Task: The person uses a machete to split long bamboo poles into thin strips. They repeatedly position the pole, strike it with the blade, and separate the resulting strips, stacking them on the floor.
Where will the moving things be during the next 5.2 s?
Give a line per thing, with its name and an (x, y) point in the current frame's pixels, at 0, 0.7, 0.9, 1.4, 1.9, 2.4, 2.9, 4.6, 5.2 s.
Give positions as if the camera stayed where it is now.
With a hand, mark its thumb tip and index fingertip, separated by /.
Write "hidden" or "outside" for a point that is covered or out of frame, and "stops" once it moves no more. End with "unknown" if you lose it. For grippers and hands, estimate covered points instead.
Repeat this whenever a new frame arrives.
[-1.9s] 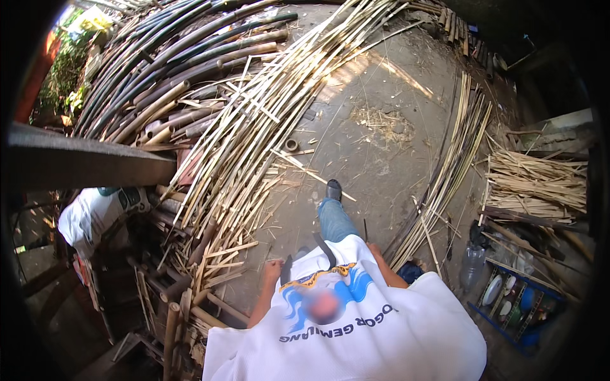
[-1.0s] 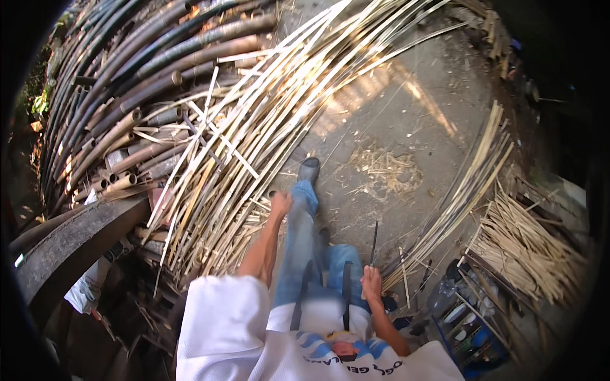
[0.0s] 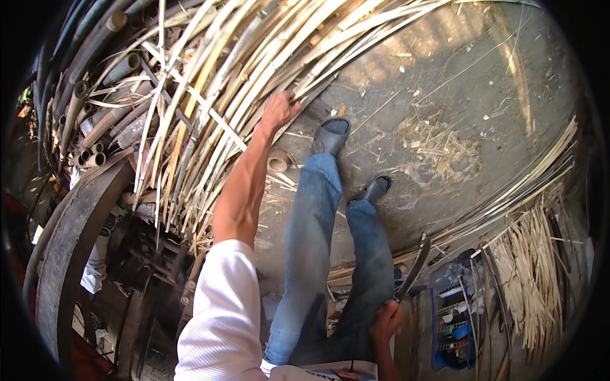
machete with wooden handle: (413, 272) (400, 281) (410, 286) (429, 291) (470, 304) (436, 333) (360, 374) (370, 378) outside
long bamboo slat: (319, 76) (488, 79) (547, 149) (568, 269) hidden (452, 379) (313, 376) hidden outside
left hand: (301, 104)/(292, 100) (382, 195)/(350, 187) (407, 256)/(357, 233) (345, 359)/(311, 335) outside/(360, 379) outside outside outside outside
right hand: (393, 302)/(385, 307) (387, 292)/(380, 294) (385, 298)/(382, 297) (403, 306)/(396, 293) (455, 310)/(445, 307) outside outside (368, 377)/(365, 377) outside

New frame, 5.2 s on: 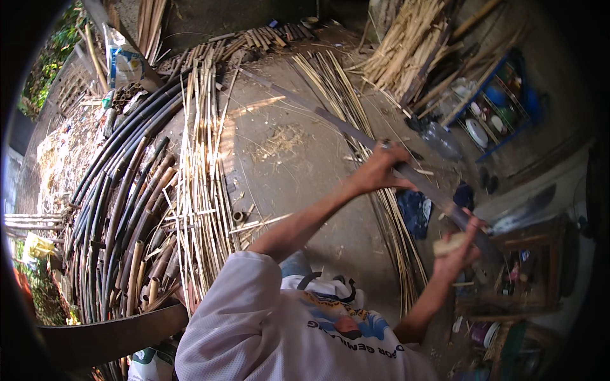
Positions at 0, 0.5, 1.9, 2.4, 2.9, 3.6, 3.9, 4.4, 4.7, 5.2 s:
machete with wooden handle: (505, 218) (483, 187) (512, 241) (512, 238) (509, 232) (496, 229) (498, 224) (498, 200) (479, 196) (469, 186)
long bamboo slat: (362, 139) (415, 183) (457, 209) (458, 206) (461, 201) (453, 213) (453, 201) (479, 200) (471, 192) (460, 183)
left hand: (411, 195)/(409, 165) (466, 200)/(446, 206) (495, 210)/(466, 211) (493, 207)/(466, 211) (495, 202)/(469, 206) (486, 217)/(464, 214) (486, 204)/(463, 207) (564, 209)/(561, 188) (510, 198)/(523, 189) (510, 197)/(520, 188)
right hand: (476, 218)/(476, 215) (448, 210)/(449, 210) (505, 266)/(469, 279) (504, 265)/(469, 275) (503, 258)/(471, 268) (490, 257)/(479, 228) (485, 253)/(478, 230) (468, 229)/(468, 214) (463, 219)/(455, 211) (457, 204)/(451, 200)

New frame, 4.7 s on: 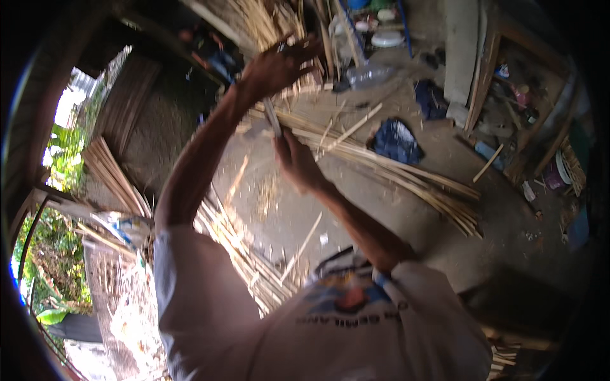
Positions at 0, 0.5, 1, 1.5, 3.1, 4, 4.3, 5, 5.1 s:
machete with wooden handle: (273, 118) (268, 121) (268, 118) (266, 109) (140, 245) (142, 217) (160, 222) (163, 213) (163, 233)
long bamboo slat: (256, 128) (254, 130) (253, 125) (244, 134) (140, 257) (146, 230) (157, 232) (162, 228) (161, 244)
left hand: (312, 78)/(320, 55) (308, 78)/(315, 59) (308, 77)/(311, 56) (209, 143)/(204, 123) unknown
right hand: (274, 144)/(274, 144) (270, 140)/(271, 141) (269, 141)/(270, 141) (273, 144)/(274, 145) (154, 259)/(144, 242) (157, 230)/(154, 219) (167, 232)/(164, 221) (181, 227)/(179, 215) (174, 242)/(167, 228)

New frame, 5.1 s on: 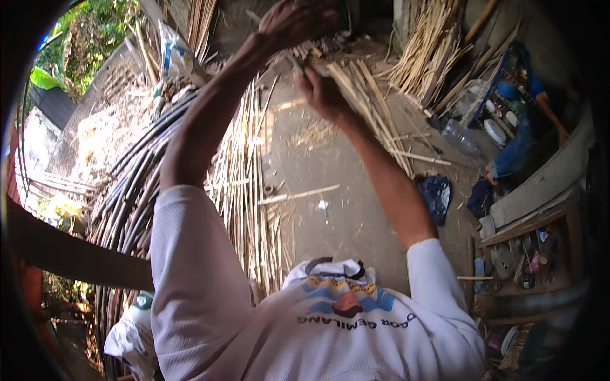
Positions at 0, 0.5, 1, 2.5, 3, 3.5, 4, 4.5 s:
machete with wooden handle: (294, 63) (306, 80) (283, 81) (299, 16) (289, 46) (284, 51) (291, 34) (267, 48)
long bamboo slat: (279, 69) (293, 82) (269, 84) (289, 39) (276, 52) (282, 61) (288, 39) (270, 53)
left hand: (334, 15)/outside (335, 30)/(338, 7) (319, 29)/(325, 4) outside outside (243, 35)/(229, 23) (284, 28)/(284, 41) (266, 32)/(250, 24)
right hand: (298, 79)/(297, 65) (305, 84)/(304, 65) (289, 90)/(287, 72) (309, 45)/(305, 21) (295, 65)/(292, 39) (299, 74)/(301, 58) (309, 47)/(312, 29) (274, 62)/(277, 64)

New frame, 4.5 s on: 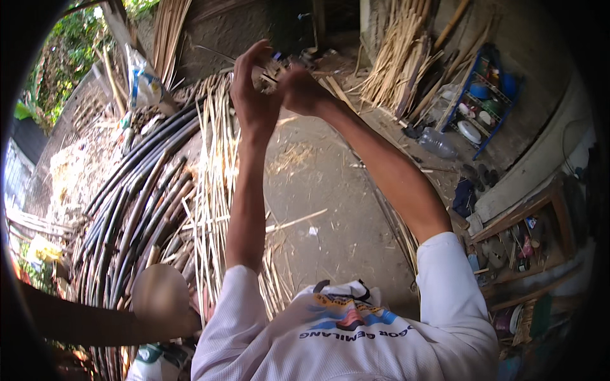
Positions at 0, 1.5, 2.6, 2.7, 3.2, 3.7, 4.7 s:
machete with wooden handle: (267, 77) (186, 139) (235, 50) (280, 53) (212, 41) (227, 33) (231, 6)
long bamboo slat: (270, 84) (189, 124) (189, 108) (191, 106) (196, 62) (234, 40) (230, 18)
left hand: (280, 61)/(257, 47) (170, 116)/(159, 116) (121, 143)/(110, 140) (106, 161)/(101, 157) (131, 3)/outside unknown
right hand: (277, 95)/(278, 96) (203, 172)/(220, 172) (219, 56)/(224, 50) (270, 29)/(271, 26) (217, 49)/(233, 49) (235, 52)/(241, 56) (233, 7)/(234, 3)

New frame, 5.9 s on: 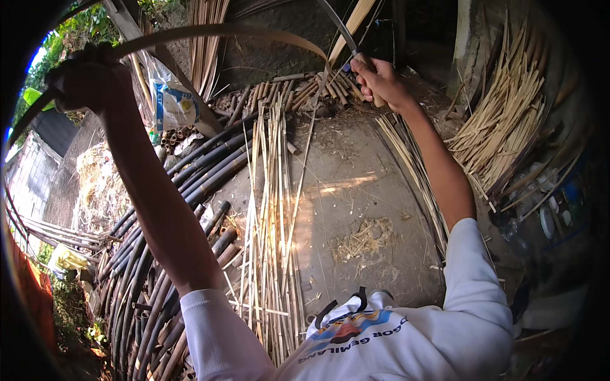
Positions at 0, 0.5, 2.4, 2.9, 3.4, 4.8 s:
machete with wooden handle: (347, 36) (302, 53) (359, 16) (277, 23) (317, 41) (334, 31)
long bamboo slat: (327, 64) (300, 49) (318, 26) (275, 24) (308, 23) (329, 65)
left hand: (57, 78)/(72, 75) outside outside unknown
right hand: (354, 61)/(355, 72) (309, 67)/(316, 72) (356, 4)/(357, 7) (280, 35)/(285, 35) (317, 50)/(320, 54) (344, 42)/(350, 46)

